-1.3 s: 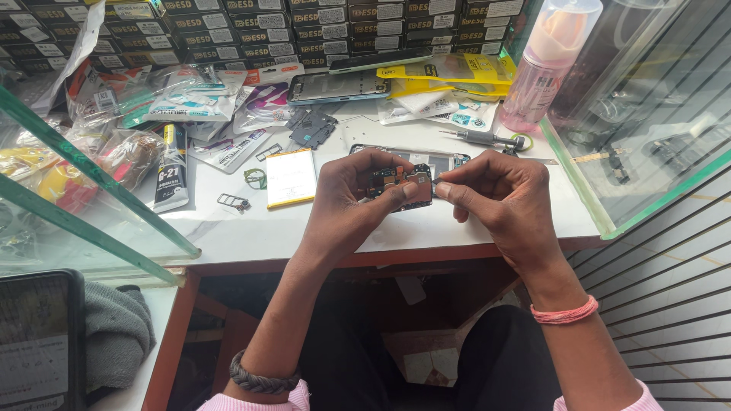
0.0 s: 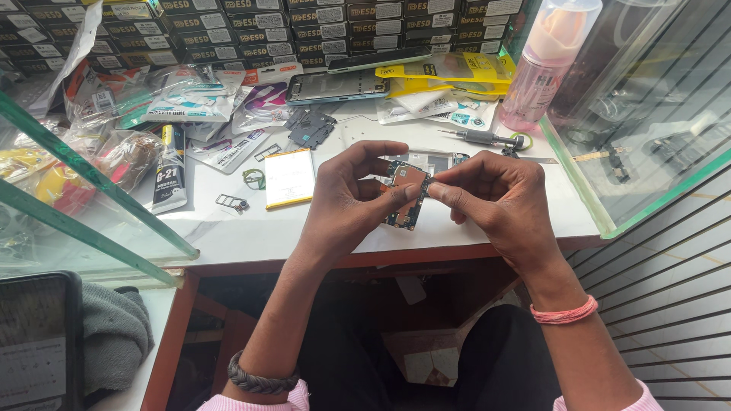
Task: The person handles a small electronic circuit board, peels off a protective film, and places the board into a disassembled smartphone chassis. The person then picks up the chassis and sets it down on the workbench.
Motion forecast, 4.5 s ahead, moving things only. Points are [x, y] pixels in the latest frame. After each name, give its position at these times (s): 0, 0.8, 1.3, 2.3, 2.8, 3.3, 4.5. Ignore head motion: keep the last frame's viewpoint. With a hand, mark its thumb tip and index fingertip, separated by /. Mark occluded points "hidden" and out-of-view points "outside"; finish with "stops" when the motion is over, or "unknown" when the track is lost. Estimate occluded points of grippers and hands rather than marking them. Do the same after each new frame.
left hand: [415, 189]/[403, 151] [415, 192]/[402, 171] [411, 190]/[403, 164] [408, 181]/[395, 162] [403, 178]/[388, 159] [404, 179]/[389, 159] [397, 179]/[390, 153]
right hand: [436, 191]/[439, 183] [434, 197]/[436, 188] [433, 194]/[434, 186] [430, 201]/[434, 193] [427, 206]/[431, 195] [428, 206]/[430, 195] [431, 196]/[432, 186]

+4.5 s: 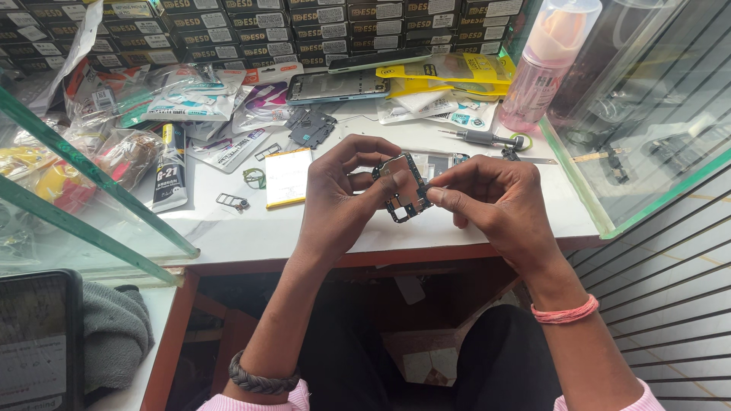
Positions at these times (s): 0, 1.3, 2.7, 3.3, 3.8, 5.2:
circuit board with copper shield: [402, 187] [409, 183] [423, 188] [398, 180] [391, 177] [410, 170]
left hand: [399, 179]/[393, 153] [388, 153]/[390, 131] [416, 189]/[413, 183] [426, 188]/[408, 176] [406, 169]/[403, 171] [385, 182]/[420, 153]
right hand: [433, 195]/[434, 186] [437, 189]/[435, 177] [469, 158]/[470, 151] [443, 185]/[440, 175] [439, 188]/[438, 177] [452, 171]/[451, 168]

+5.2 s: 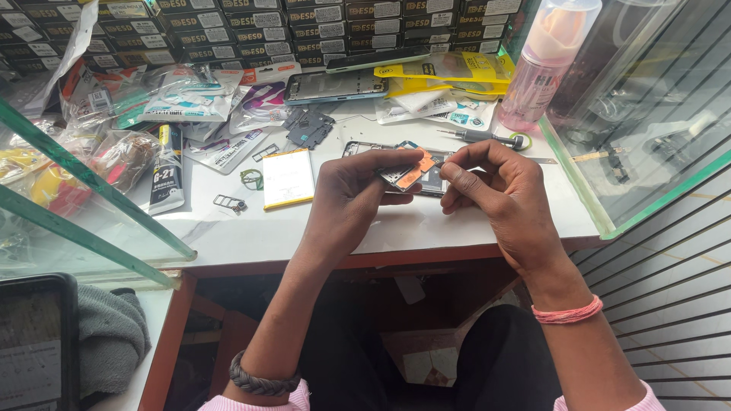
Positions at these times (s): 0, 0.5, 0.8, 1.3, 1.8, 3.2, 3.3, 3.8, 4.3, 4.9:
circuit board with copper shield: [408, 170] [403, 169] [400, 169] [390, 172] [389, 171] [393, 174] [393, 174] [395, 176] [341, 158] [328, 156]
left hand: [382, 182]/[418, 153] [405, 183]/[410, 149] [399, 190]/[412, 150] [407, 182]/[384, 145] [408, 179]/[393, 145] [411, 182]/[397, 148] [410, 183]/[396, 148] [414, 186]/[400, 153] [348, 149]/[338, 138] [312, 132]/[328, 137]
right hand: [450, 171]/[449, 168] [454, 165]/[455, 162] [455, 165]/[453, 161] [435, 190]/[431, 179] [436, 185]/[427, 181] [434, 189]/[425, 186] [434, 190]/[424, 187] [434, 190]/[423, 184] [478, 151]/[463, 148] [451, 147]/[447, 136]

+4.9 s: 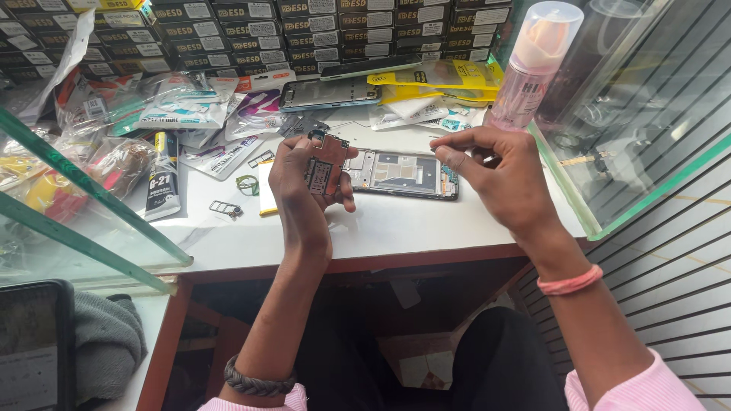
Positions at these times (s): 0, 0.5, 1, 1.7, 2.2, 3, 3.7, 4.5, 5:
circuit board with copper shield: [323, 166] [325, 158] [319, 156] [360, 164] [320, 162] [348, 172] [386, 173] [391, 156] [374, 143]
disassembled smartphone chassis: [399, 174] [399, 174] [405, 165] [420, 156] [420, 129] [402, 149] [409, 145] [410, 162] [404, 177]
left hand: [307, 142]/[322, 147] [311, 149]/[324, 142] [306, 150]/[316, 143] [362, 166]/[372, 150] [308, 147]/[325, 131] [327, 158]/[357, 140] [380, 172]/[371, 134] [378, 167]/[362, 133] [358, 152]/[335, 132]
right hand: [443, 155]/[438, 145] [424, 144]/[425, 131] [399, 194]/[417, 136] [438, 156]/[422, 139] [444, 153]/[448, 119] [436, 146]/[412, 142] [447, 149]/[422, 143] [432, 158]/[416, 149] [427, 174]/[410, 159]

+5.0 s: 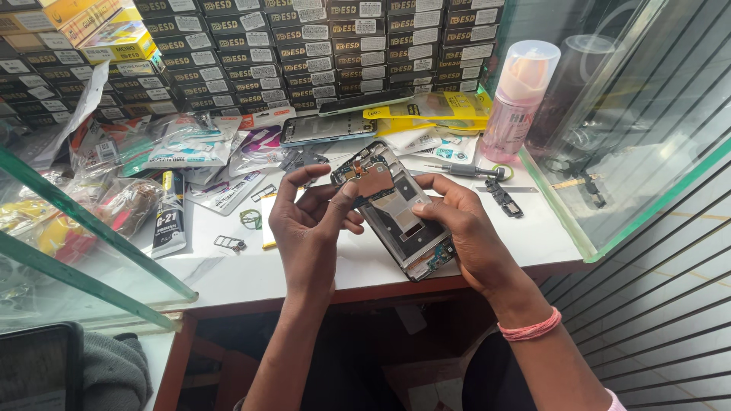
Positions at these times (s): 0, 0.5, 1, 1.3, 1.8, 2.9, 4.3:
circuit board with copper shield: [365, 179] [384, 171] [396, 182] [395, 180] [396, 182] [394, 184] [342, 181]
disassembled smartphone chassis: [395, 210] [402, 216] [407, 226] [404, 223] [412, 228] [414, 232] [380, 203]
left hand: [350, 188]/[329, 170] [356, 177]/[347, 185] [372, 182]/[360, 184] [386, 193]/[354, 161] [403, 205]/[371, 160] [362, 184]/[368, 178] [335, 179]/[333, 174]
right hand: [417, 206]/[401, 191] [415, 195]/[404, 187] [414, 194]/[398, 187] [417, 192]/[399, 185] [416, 189]/[400, 187] [412, 186]/[395, 193] [413, 192]/[413, 168]

